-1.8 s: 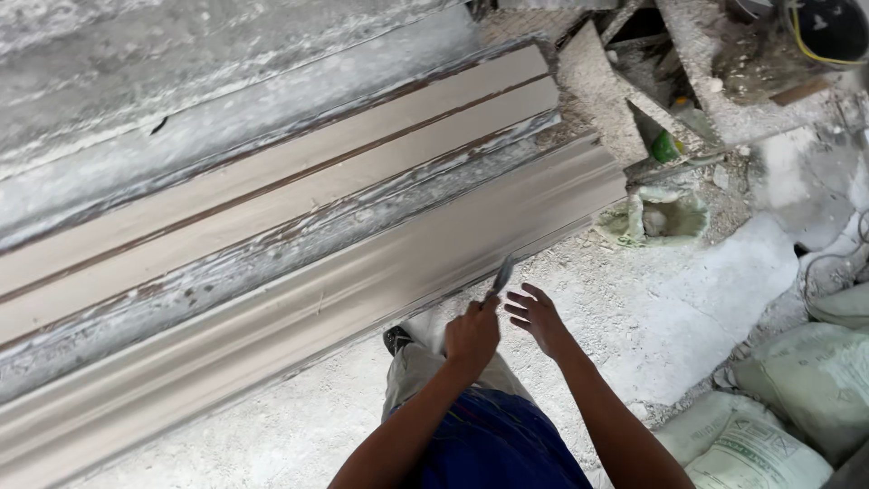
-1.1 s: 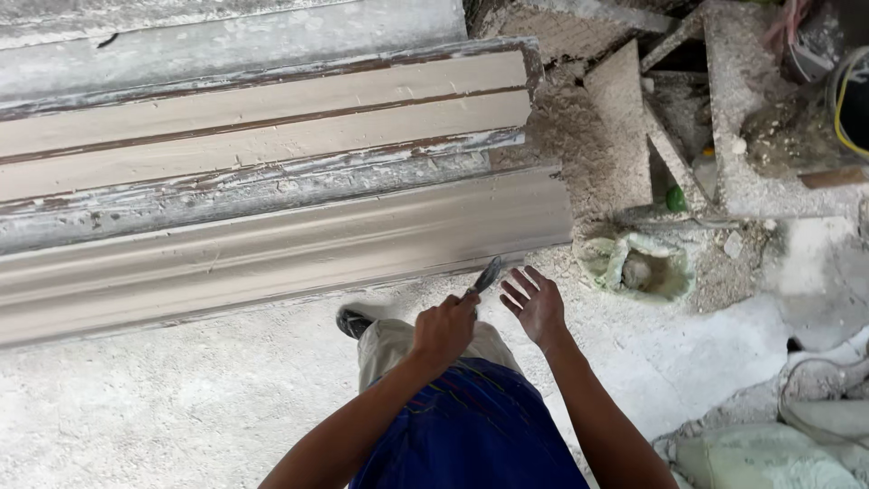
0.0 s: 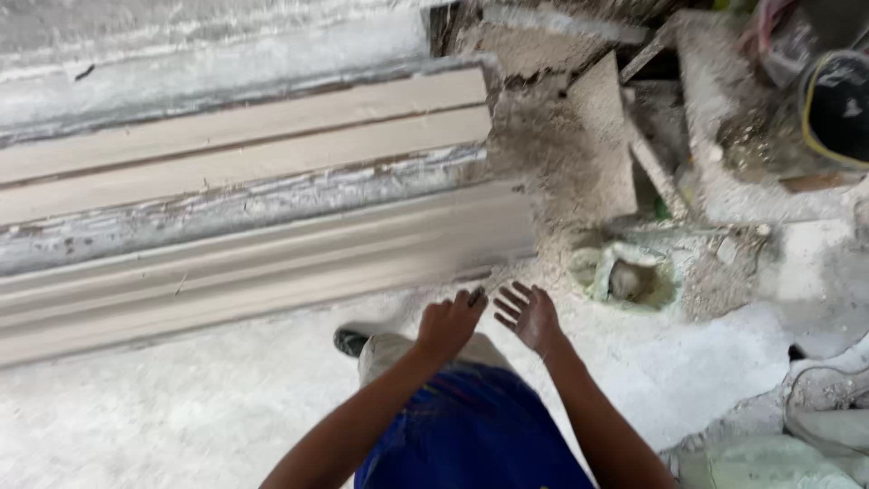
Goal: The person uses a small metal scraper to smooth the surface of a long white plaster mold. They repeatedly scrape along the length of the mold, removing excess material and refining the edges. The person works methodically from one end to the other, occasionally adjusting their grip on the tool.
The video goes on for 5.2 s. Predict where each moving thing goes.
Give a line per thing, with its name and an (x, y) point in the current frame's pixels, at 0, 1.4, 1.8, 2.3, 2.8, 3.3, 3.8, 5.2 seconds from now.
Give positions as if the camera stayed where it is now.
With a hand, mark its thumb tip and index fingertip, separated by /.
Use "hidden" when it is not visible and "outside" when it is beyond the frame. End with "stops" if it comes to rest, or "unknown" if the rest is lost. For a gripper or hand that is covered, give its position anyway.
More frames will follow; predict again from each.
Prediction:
small metal scraper with purple handle: (474, 297) (323, 422) outside outside outside outside outside outside
left hand: (460, 318)/(471, 305) (332, 456)/(321, 430) outside outside outside outside outside outside
right hand: (536, 290)/(513, 286) (469, 380)/(463, 359) (312, 420)/(326, 415) outside outside outside outside outside

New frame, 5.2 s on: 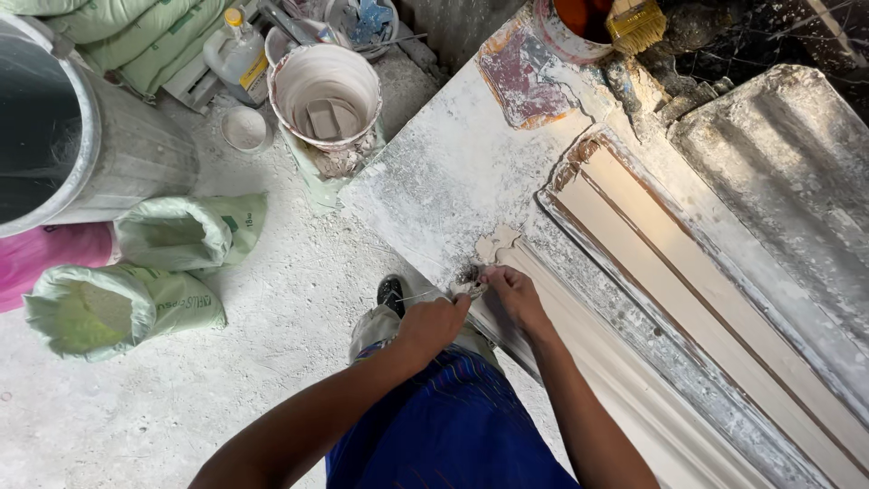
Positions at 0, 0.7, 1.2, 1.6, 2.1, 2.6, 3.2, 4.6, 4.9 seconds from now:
small metal scraper with purple handle: (463, 291) (465, 282) (468, 289) (466, 287) (473, 283) (476, 283) (486, 278) (475, 286) (469, 286)
left hand: (456, 314)/(459, 299) (457, 313)/(460, 297) (450, 309)/(457, 293) (455, 309)/(459, 298) (452, 300)/(459, 287) (459, 299)/(462, 291) (473, 293)/(472, 289) (458, 303)/(463, 286) (461, 306)/(464, 292)
right hand: (491, 272)/(483, 280) (495, 269)/(485, 260) (502, 273)/(493, 282) (504, 272)/(491, 270) (506, 271)/(501, 283) (507, 282)/(514, 269) (511, 272)/(515, 268) stops

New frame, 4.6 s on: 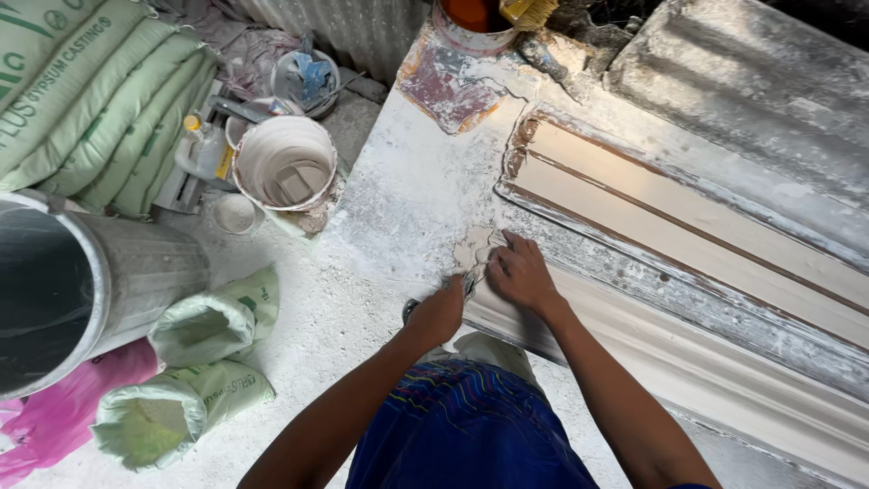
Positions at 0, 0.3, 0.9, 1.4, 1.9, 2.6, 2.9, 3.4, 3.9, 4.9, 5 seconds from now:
small metal scraper with purple handle: (467, 283) (462, 284) (475, 273) (450, 291) (427, 294) (430, 286) (464, 268) (473, 265) (474, 260) (485, 249) (474, 252)
left hand: (455, 304)/(456, 286) (460, 306)/(459, 291) (475, 294)/(474, 287) (462, 290)/(449, 284) (433, 298)/(420, 288) (437, 299)/(424, 287) (453, 280)/(454, 262) (467, 284)/(466, 277) (472, 273)/(468, 261) (487, 271)/(477, 260) (466, 269)/(464, 254)
right hand: (494, 263)/(497, 256) (498, 261)/(502, 258) (499, 257)/(501, 254) (498, 265)/(500, 263) (462, 317)/(460, 303) (460, 311)/(461, 293) (479, 274)/(482, 255) (495, 270)/(500, 265) (496, 274)/(504, 264) (488, 287)/(499, 261) (490, 276)/(500, 263)

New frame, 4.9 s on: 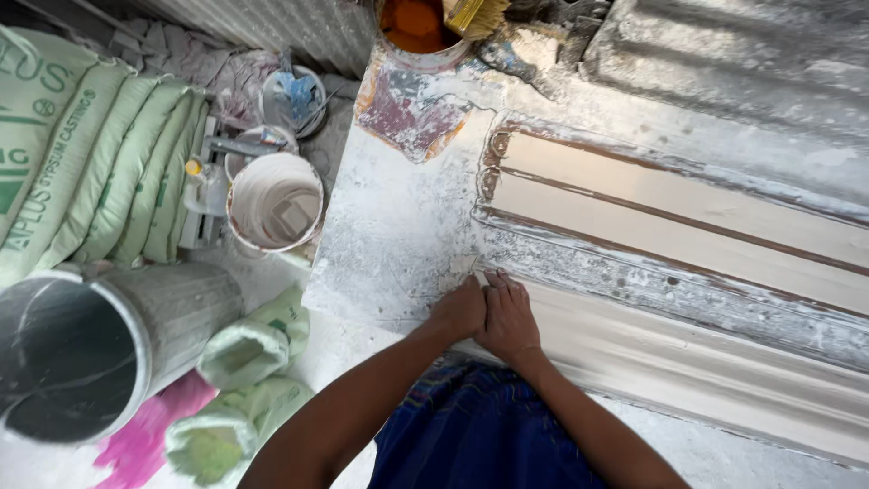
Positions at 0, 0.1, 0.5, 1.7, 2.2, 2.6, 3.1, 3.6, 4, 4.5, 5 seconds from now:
small metal scraper with purple handle: (475, 278) (464, 282) (475, 286) (599, 332) (570, 313) (575, 315) (529, 304) (612, 322) (806, 390) outside outside
left hand: (481, 302)/(469, 291) (458, 303)/(455, 285) (473, 308)/(468, 294) (561, 329)/(558, 309) (524, 315)/(524, 292) (581, 327)/(576, 315) (492, 302)/(527, 296) (586, 315)/(599, 308) (780, 381)/(780, 375) outside outside
right hand: (481, 323)/(487, 294) (479, 313)/(487, 298) (480, 316)/(487, 302) (618, 353)/(593, 320) (583, 330)/(564, 306) (579, 395)/(583, 338) (696, 423)/(776, 420) (693, 424)/(769, 424) (701, 432)/(780, 436) outside outside

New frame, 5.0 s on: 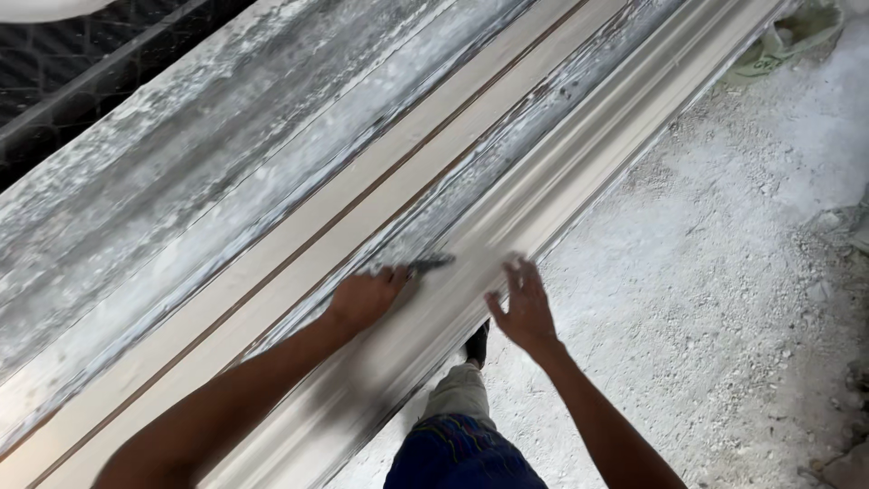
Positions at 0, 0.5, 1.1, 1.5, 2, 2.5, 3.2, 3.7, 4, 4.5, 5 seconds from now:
small metal scraper with purple handle: (411, 269) (520, 164) (643, 50) outside outside outside outside outside outside (753, 292) outside
left hand: (393, 289)/(402, 265) (496, 185)/(511, 156) (623, 69)/(632, 57) outside outside outside outside outside outside (761, 281)/(741, 305) (527, 485)/outside
right hand: (487, 298)/(507, 266) (606, 153)/(623, 125) (720, 55)/(733, 32) (770, 6)/(762, 8) outside outside outside outside outside (706, 184)/(674, 191) (416, 396)/(375, 393)

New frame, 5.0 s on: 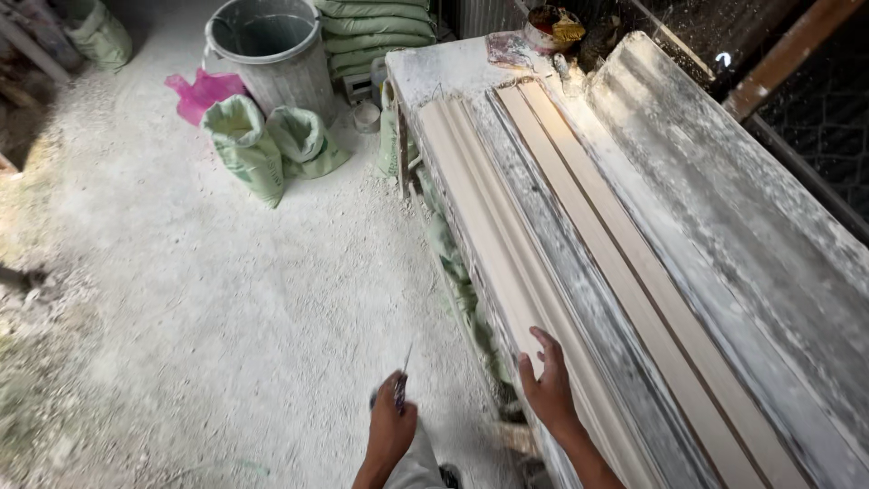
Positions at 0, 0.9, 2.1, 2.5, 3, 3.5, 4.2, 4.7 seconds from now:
small metal scraper with purple handle: (402, 379) (427, 108) (415, 117) (430, 154) (447, 211) (433, 162) (507, 314) outside
left hand: (406, 397)/(396, 368) (431, 126)/(422, 106) (396, 114)/(403, 119) (409, 146)/(420, 152) (431, 204)/(436, 212) (413, 155)/(425, 161) (482, 303)/(495, 311) outside
right hand: (523, 353)/(532, 329) (469, 186)/(482, 169) (466, 189)/(479, 174) (450, 237)/(480, 242) (446, 268)/(472, 280) (452, 302)/(477, 320) outside outside

